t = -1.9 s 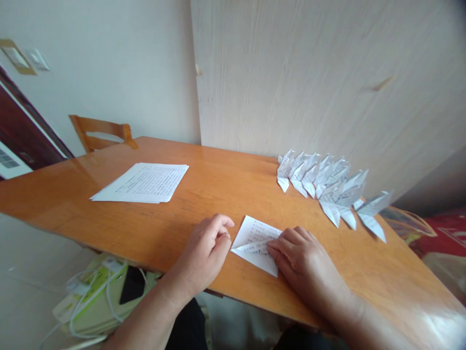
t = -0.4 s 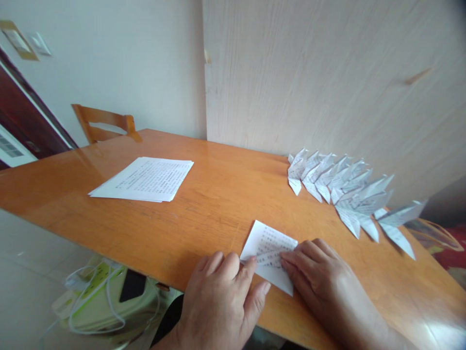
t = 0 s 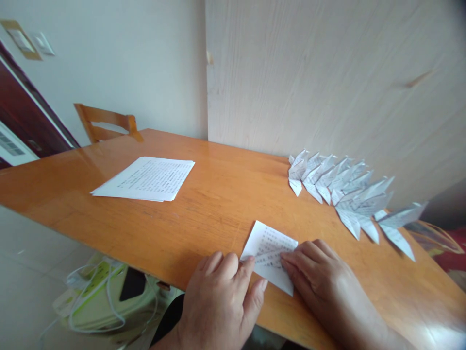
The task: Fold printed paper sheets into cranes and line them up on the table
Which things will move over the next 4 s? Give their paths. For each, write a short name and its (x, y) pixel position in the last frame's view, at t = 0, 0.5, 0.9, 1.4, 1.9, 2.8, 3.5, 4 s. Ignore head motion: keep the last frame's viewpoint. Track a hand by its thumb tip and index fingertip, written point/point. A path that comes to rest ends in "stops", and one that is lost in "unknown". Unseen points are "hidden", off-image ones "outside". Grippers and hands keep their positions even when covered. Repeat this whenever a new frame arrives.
left hand: (259, 282)/(256, 260) (253, 276)/(249, 268) (270, 286)/(284, 269) (284, 293)/(290, 275) (285, 294)/(290, 270) (289, 295)/(294, 270) (290, 295)/(289, 279) (294, 298)/(288, 284)
right hand: (289, 264)/(285, 270) (288, 264)/(287, 272) (288, 260)/(290, 274) (295, 263)/(290, 269) (300, 267)/(289, 262) (307, 282)/(292, 270) (309, 287)/(308, 294) (302, 290)/(297, 282)

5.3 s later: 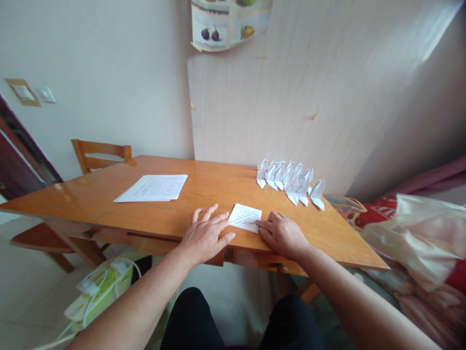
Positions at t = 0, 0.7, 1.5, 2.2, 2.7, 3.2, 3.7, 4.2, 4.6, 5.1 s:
folded printed paper sheet: (245, 218) (244, 217) (245, 219) (248, 218) (255, 227) (253, 228) (251, 231) stops
left hand: (233, 235)/(232, 225) (253, 232)/(253, 227) (254, 232)/(254, 227) (256, 234)/(252, 225) (248, 234)/(252, 228) (256, 244)/(255, 237) (238, 235)/(247, 235) (236, 237)/(246, 236) (241, 236)/(247, 236) (234, 236)/(245, 233)
right hand: (261, 229)/(257, 227) (262, 228)/(260, 230) (258, 219)/(257, 221) (264, 228)/(264, 233) (254, 263)/(242, 245) (271, 252)/(264, 234) (268, 253)/(261, 232) (267, 245)/(258, 237) (265, 250)/(256, 242) (258, 235)/(255, 233)

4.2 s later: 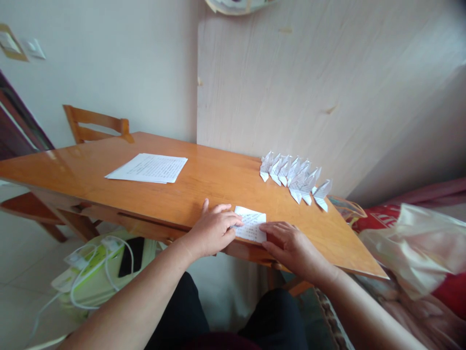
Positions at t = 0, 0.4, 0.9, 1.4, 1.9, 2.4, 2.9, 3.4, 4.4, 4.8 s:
left hand: (233, 229)/(244, 229) (238, 229)/(245, 229) (231, 228)/(242, 226) (252, 250)/(252, 234) (251, 238)/(250, 233) (253, 234)/(251, 235) (249, 226)/(246, 231) (245, 225)/(244, 231) stops
right hand: (265, 241)/(256, 232) (263, 247)/(254, 237) (256, 230)/(253, 227) (267, 231)/(262, 229) (267, 236)/(267, 239) (266, 236)/(264, 235) (269, 229)/(262, 229) (268, 223)/(264, 227) (267, 225)/(268, 228) (269, 225)/(269, 228)

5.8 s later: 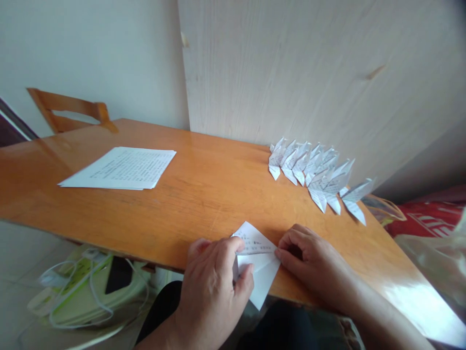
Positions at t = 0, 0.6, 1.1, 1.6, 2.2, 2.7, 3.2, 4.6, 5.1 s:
left hand: (245, 264)/(245, 249) (241, 264)/(245, 242) (242, 267)/(262, 252) (242, 270)/(265, 265) (246, 271)/(271, 261) (250, 273)/(267, 264) (255, 277)/(268, 264) (239, 270)/(249, 241) (236, 260)/(246, 239)
right hand: (282, 250)/(285, 257) (281, 249)/(284, 257) (282, 250)/(284, 257) (283, 250)/(285, 257) (285, 250)/(286, 251) (295, 244)/(285, 241) (273, 291)/(263, 254) (256, 310)/(247, 269) (252, 316)/(243, 272)

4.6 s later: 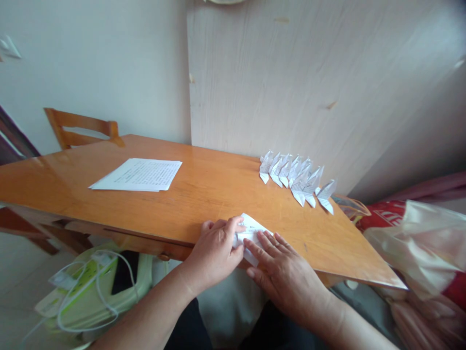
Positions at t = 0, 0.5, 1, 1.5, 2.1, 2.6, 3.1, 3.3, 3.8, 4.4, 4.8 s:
left hand: (240, 244)/(247, 222) (238, 237)/(245, 223) (238, 231)/(246, 223) (239, 236)/(245, 233) (240, 239)/(244, 236) (239, 239)/(243, 237) (239, 239)/(244, 236) (240, 239)/(243, 238) (242, 238)/(245, 225) (233, 231)/(243, 225) (236, 230)/(244, 225)
right hand: (254, 270)/(246, 243) (251, 276)/(243, 246) (248, 277)/(244, 242) (246, 284)/(244, 242) (249, 287)/(247, 242) (258, 274)/(259, 240) (267, 264)/(270, 230) (270, 257)/(275, 230) (251, 242)/(244, 246) (247, 246)/(240, 243) (243, 249)/(240, 245)

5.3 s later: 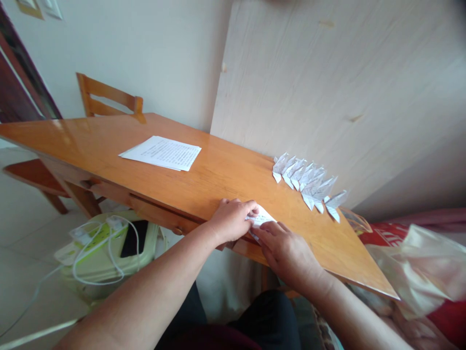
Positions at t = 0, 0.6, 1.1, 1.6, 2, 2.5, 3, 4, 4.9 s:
left hand: (252, 222)/(257, 215) (254, 221)/(258, 215) (254, 222)/(256, 225) stops
right hand: (265, 242)/(253, 234) (266, 243)/(255, 233) (265, 248)/(251, 231) (271, 229)/(265, 229) (264, 232)/(265, 232) (259, 234)/(264, 235) (257, 234)/(263, 234) (275, 229)/(282, 226) (281, 224)/(286, 226)

